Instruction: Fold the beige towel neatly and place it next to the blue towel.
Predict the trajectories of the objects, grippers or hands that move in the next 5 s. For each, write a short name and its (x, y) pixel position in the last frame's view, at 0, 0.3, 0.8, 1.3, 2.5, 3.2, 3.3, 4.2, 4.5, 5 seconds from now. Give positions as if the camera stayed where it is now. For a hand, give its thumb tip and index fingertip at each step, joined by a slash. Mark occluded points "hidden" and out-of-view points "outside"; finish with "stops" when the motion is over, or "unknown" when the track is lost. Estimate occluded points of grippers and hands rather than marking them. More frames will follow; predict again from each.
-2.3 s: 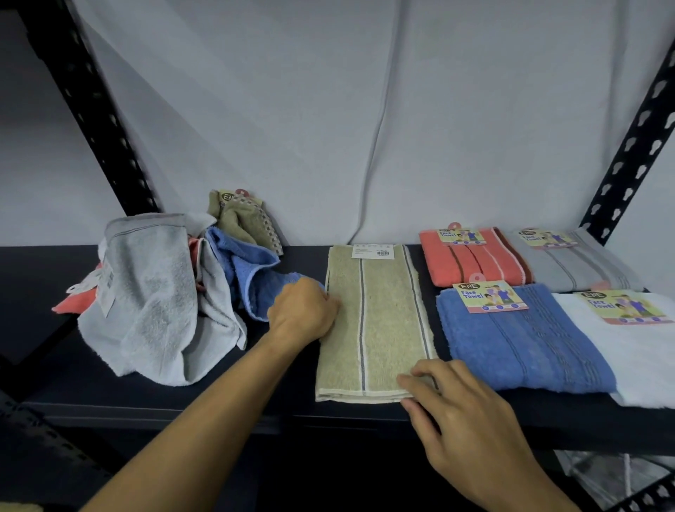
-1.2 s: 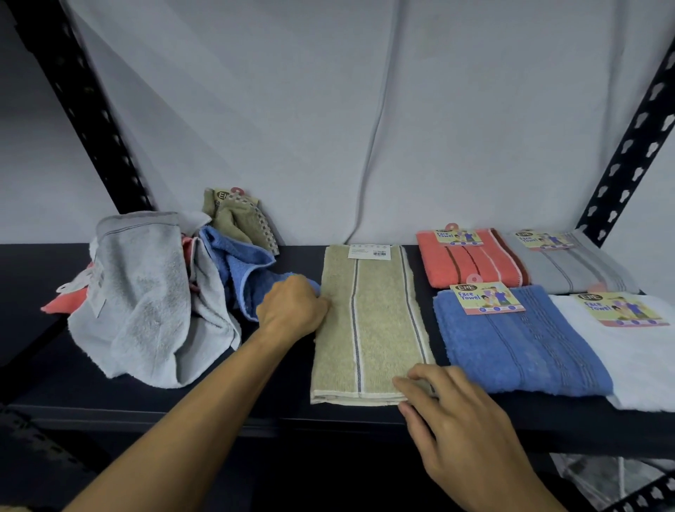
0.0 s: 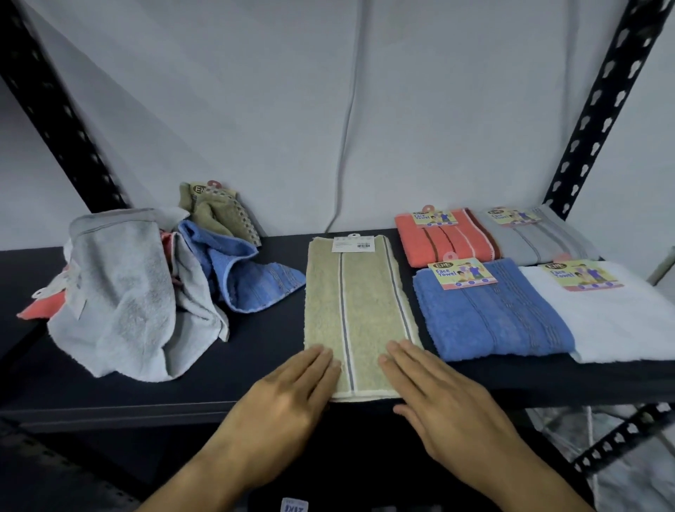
beige striped face towel: (359, 315) (362, 321) (369, 315) (365, 322) (349, 310) (350, 327) (349, 326) (349, 331) (350, 331) (335, 315)
left hand: (320, 398)/(333, 368) (323, 396)/(343, 377) (324, 263)/(321, 262) (333, 280)/(314, 284) (308, 343)/(304, 332) (310, 310)/(314, 290) (331, 307)/(323, 270) (340, 314)/(329, 281) (342, 314)/(340, 282) (323, 338)/(312, 354)
right hand: (400, 405)/(385, 360) (427, 406)/(397, 383) (390, 270)/(391, 265) (392, 286)/(394, 288) (409, 345)/(398, 337) (401, 329)/(376, 319) (378, 306)/(364, 291) (352, 310)/(354, 275) (351, 310)/(353, 276) (358, 300)/(354, 273)

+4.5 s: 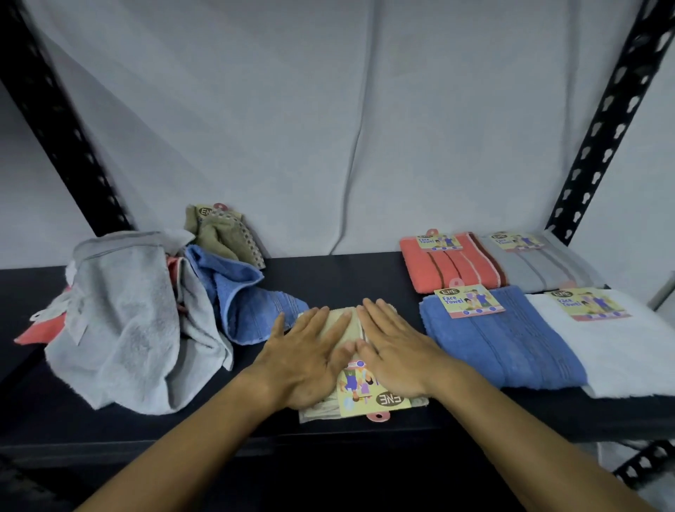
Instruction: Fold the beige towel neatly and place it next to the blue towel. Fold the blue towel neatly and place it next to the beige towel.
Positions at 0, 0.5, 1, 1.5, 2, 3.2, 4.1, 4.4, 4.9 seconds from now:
beige striped face towel: (356, 359) (343, 347) (360, 358) (358, 352) (359, 350) (364, 268) stops
blue face towel: (241, 299) (241, 299) (241, 299) (241, 299) (241, 299) (241, 299) (241, 299) (241, 299) (219, 297)
left hand: (350, 344)/(347, 309) (332, 371)/(320, 386) (314, 378)/(329, 322) (350, 422)/(331, 387) (356, 389)/(338, 328) (367, 290)/(355, 255) (364, 292)/(354, 260) (318, 321)/(318, 294) (207, 338)/(190, 300)
right hand: (359, 338)/(359, 303) (369, 332)/(364, 303) (373, 392)/(363, 341) (407, 360)/(373, 327) (377, 395)/(371, 330) (376, 290)/(374, 260) (373, 291)/(371, 259) (350, 292)/(347, 258) (248, 333)/(253, 302)

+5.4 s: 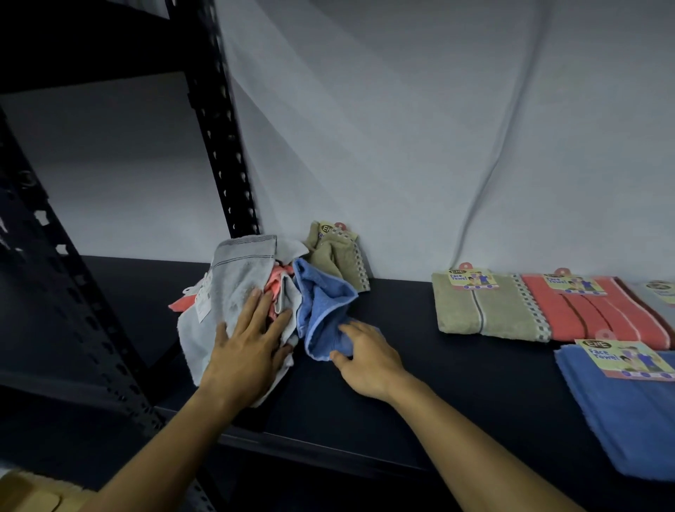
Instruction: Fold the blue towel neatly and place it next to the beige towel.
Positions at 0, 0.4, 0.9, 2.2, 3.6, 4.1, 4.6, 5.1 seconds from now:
blue face towel: (327, 311) (323, 311) (346, 312) (408, 374) (477, 326) (402, 390) (394, 383) (393, 386)
left hand: (286, 346)/(284, 312) (284, 350)/(281, 316) (284, 349)/(282, 316) (368, 322)/(352, 334) (411, 241)/(425, 224) (361, 313)/(363, 330) (356, 316)/(354, 312) (352, 335)/(341, 336)
right hand: (332, 347)/(340, 317) (297, 309)/(333, 264) (370, 293)/(370, 296) (401, 339)/(404, 312) (485, 196)/(495, 163) (430, 322)/(427, 307) (431, 312)/(429, 292) (392, 377)/(396, 362)

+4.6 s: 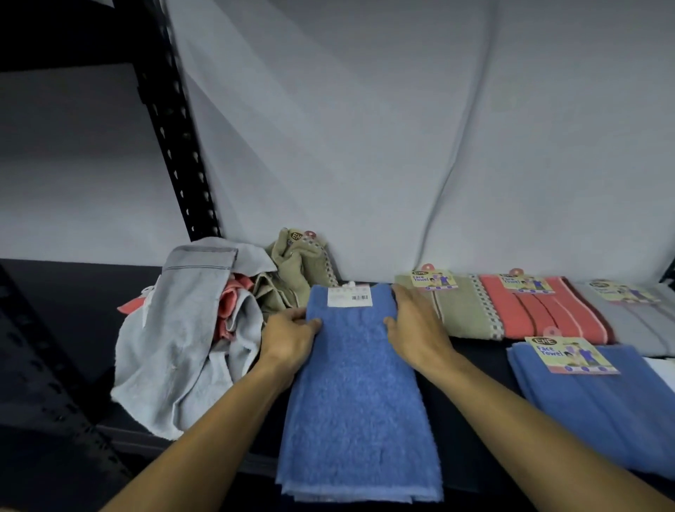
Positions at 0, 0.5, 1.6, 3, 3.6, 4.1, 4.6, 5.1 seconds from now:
blue face towel: (356, 385) (354, 390) (369, 393) (376, 402) (372, 367) (373, 372) (375, 370) (378, 368)
left hand: (318, 320)/(317, 315) (313, 339)/(303, 341) (303, 396)/(296, 394) (317, 434)/(304, 429) (327, 415)/(322, 365) (317, 433)/(317, 366) (314, 429)/(316, 363) (329, 377)/(328, 340)
right hand: (391, 314)/(390, 294) (351, 382)/(356, 366) (490, 399)/(482, 390) (400, 502)/(390, 465) (349, 439)/(338, 378) (340, 419)/(347, 422) (349, 450)/(327, 444) (328, 474)/(322, 439)

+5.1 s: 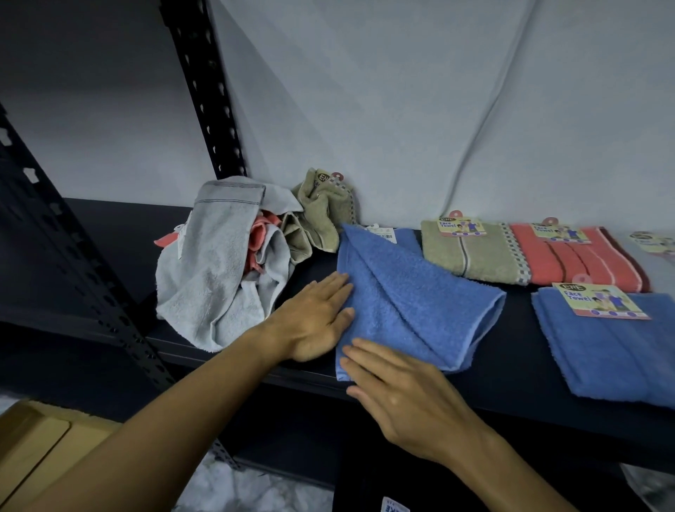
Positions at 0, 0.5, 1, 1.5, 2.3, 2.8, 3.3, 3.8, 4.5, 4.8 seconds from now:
blue face towel: (401, 302) (405, 305) (405, 303) (405, 307) (411, 305) (408, 306) (382, 306) (389, 302) stops
left hand: (353, 309)/(352, 277) (370, 265)/(356, 235) (367, 253)/(348, 243) (369, 357)/(369, 337) (372, 360)/(367, 344) (362, 385)/(356, 356) (340, 380)/(340, 364) (337, 379)/(337, 366) (348, 377)/(349, 363) (357, 395)/(361, 351)
right hand: (352, 386)/(345, 359) (352, 400)/(343, 362) (353, 409)/(344, 359) (448, 314)/(485, 293) (475, 311)/(500, 275) (491, 295)/(492, 307) (369, 291)/(367, 287) (357, 368)/(348, 365) (446, 380)/(436, 355) (425, 386)/(422, 340)

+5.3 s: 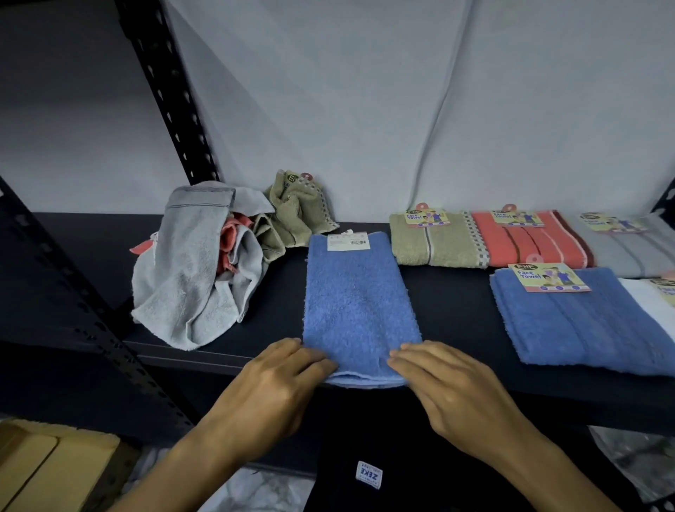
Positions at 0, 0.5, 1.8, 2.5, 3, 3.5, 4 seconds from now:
blue face towel: (358, 308) (372, 321) (372, 237) (375, 314) stops
left hand: (309, 380)/(335, 365) (322, 294)/(325, 282) (328, 224)/(327, 214) (313, 376)/(339, 339) (361, 300)/(353, 266) (357, 301)/(352, 268) (340, 296)/(344, 286)
right hand: (414, 374)/(391, 357) (405, 293)/(407, 296) (409, 219)/(405, 193) (433, 370)/(409, 347) (375, 294)/(377, 265) (374, 297)/(376, 267) (387, 288)/(389, 255)

